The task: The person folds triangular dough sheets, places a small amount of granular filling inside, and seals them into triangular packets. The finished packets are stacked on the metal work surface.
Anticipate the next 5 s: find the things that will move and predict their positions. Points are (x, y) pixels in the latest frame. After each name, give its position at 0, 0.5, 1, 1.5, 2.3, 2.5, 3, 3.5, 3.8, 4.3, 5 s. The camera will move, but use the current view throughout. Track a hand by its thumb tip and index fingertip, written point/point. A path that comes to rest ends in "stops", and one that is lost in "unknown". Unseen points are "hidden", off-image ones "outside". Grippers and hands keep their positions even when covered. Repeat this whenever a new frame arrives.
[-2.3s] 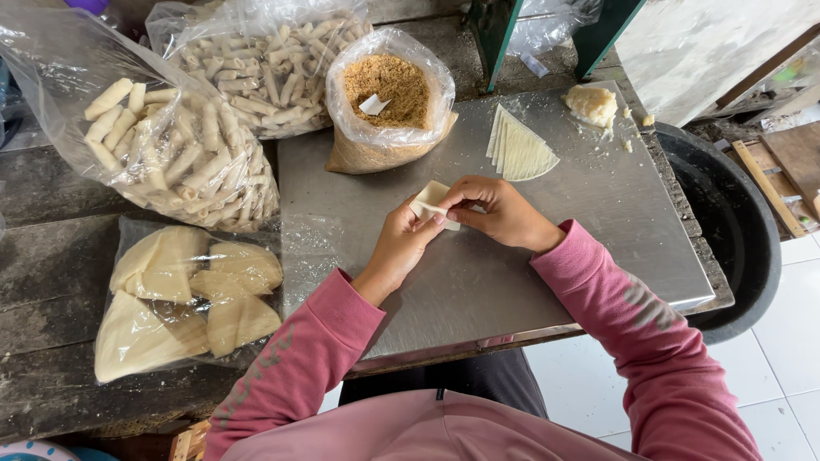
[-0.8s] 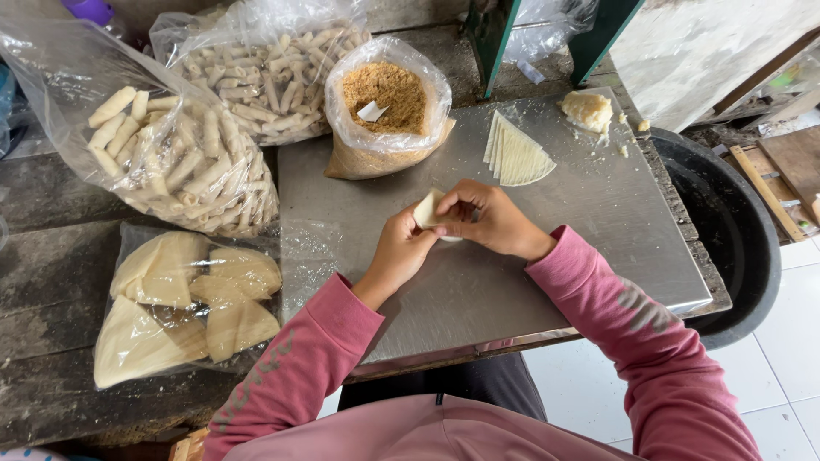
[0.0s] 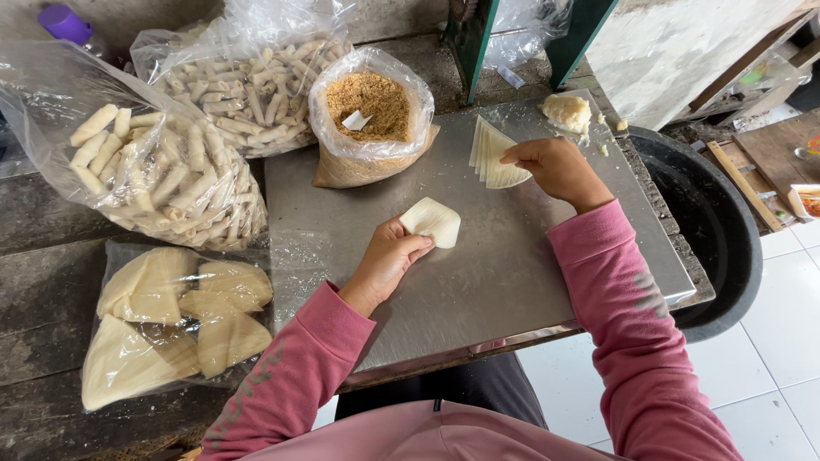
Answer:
triangular dough sheet: (432, 222) (432, 221) (428, 214) (418, 226) (420, 215) (422, 221) (423, 221) (456, 220) (518, 148) (500, 164) (518, 168)
triangular dough sheet: hidden hidden (439, 219) (434, 232) (512, 170) (511, 170) (511, 172) (527, 179) (527, 179) hidden hidden
left hand: (427, 236)/(429, 226) (426, 238)/(429, 225) (432, 233)/(436, 218) (423, 221)/(426, 218) (419, 217)/(416, 209) (421, 218)/(417, 214) (421, 219)/(418, 215) (448, 215)/(455, 212) (512, 173)/(513, 163) (482, 155)/(480, 153) (510, 186)/(502, 175)
right hand: (518, 162)/(507, 156) (520, 172)/(509, 167) (444, 241)/(444, 207) (435, 229)/(430, 217) (521, 171)/(509, 166) (523, 176)/(510, 173) (524, 184)/(511, 177) (484, 201)/(471, 211) (535, 134)/(522, 137) (524, 134)/(508, 132) (526, 166)/(531, 145)

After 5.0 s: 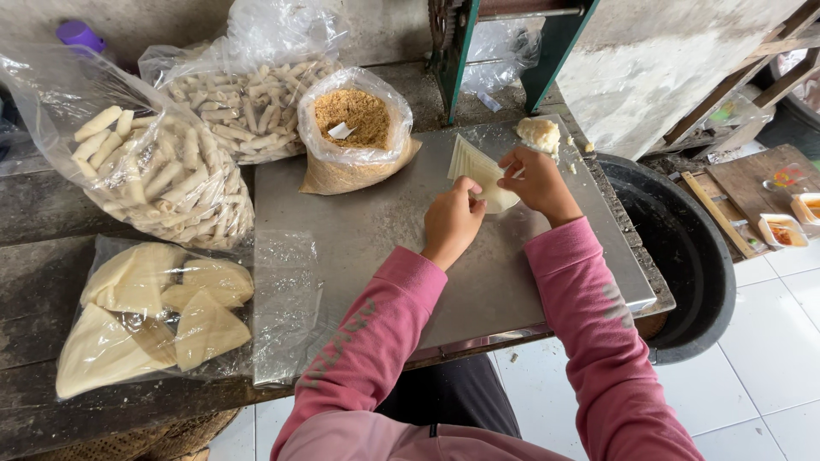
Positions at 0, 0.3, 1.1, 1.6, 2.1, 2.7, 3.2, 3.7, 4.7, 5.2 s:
left hand: (483, 200)/(475, 189) (485, 202)/(474, 190) (488, 202)/(482, 190) (486, 208)/(481, 193) (487, 210)/(481, 190) (502, 226)/(488, 188) stops
right hand: (500, 183)/(503, 164) (504, 182)/(508, 165) (620, 185)/(588, 157) (608, 166)/(582, 146) (588, 173)/(560, 151) (515, 185)/(491, 166) (521, 172)/(489, 165) (513, 178)/(479, 172) (517, 155)/(480, 149) (493, 140)/(460, 143)

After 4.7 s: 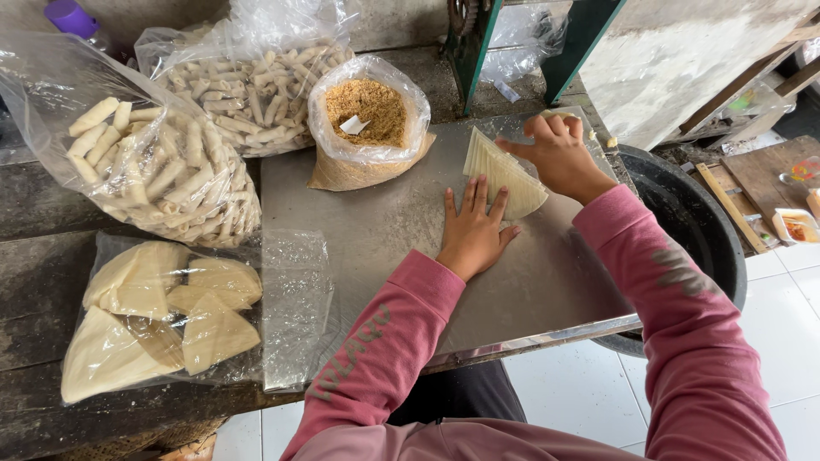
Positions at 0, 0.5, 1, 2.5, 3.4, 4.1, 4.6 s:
left hand: (519, 228)/(504, 185) (517, 228)/(503, 186) (516, 229)/(503, 186) (516, 230)/(502, 188) (516, 229)/(502, 187) (512, 229)/(501, 188) (501, 214)/(498, 207)
right hand: (539, 152)/(499, 145) (513, 135)/(478, 138) (545, 154)/(503, 145) (507, 144)/(470, 137) (525, 153)/(487, 147) (560, 195)/(532, 181) (540, 211)/(520, 197)

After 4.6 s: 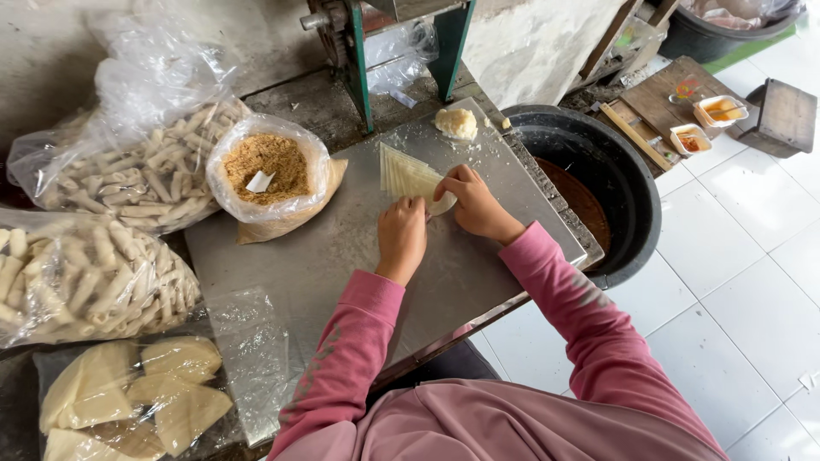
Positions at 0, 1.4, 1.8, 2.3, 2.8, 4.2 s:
triangular dough sheet: (430, 195) (355, 247) (367, 248) (369, 258) stops
small white scoop: (260, 182) (260, 182) (257, 166) (241, 142) (251, 144) (296, 147)
left hand: (426, 214)/(421, 209) (354, 255)/(355, 237) (368, 261)/(360, 226) (358, 257)/(353, 237) (352, 260)/(342, 254) (350, 266)/(347, 267)
right hand: (459, 203)/(438, 195) (287, 164)/(268, 156) (261, 161)/(258, 157) (257, 141)/(266, 134) (259, 138)/(260, 135) (304, 144)/(304, 139)

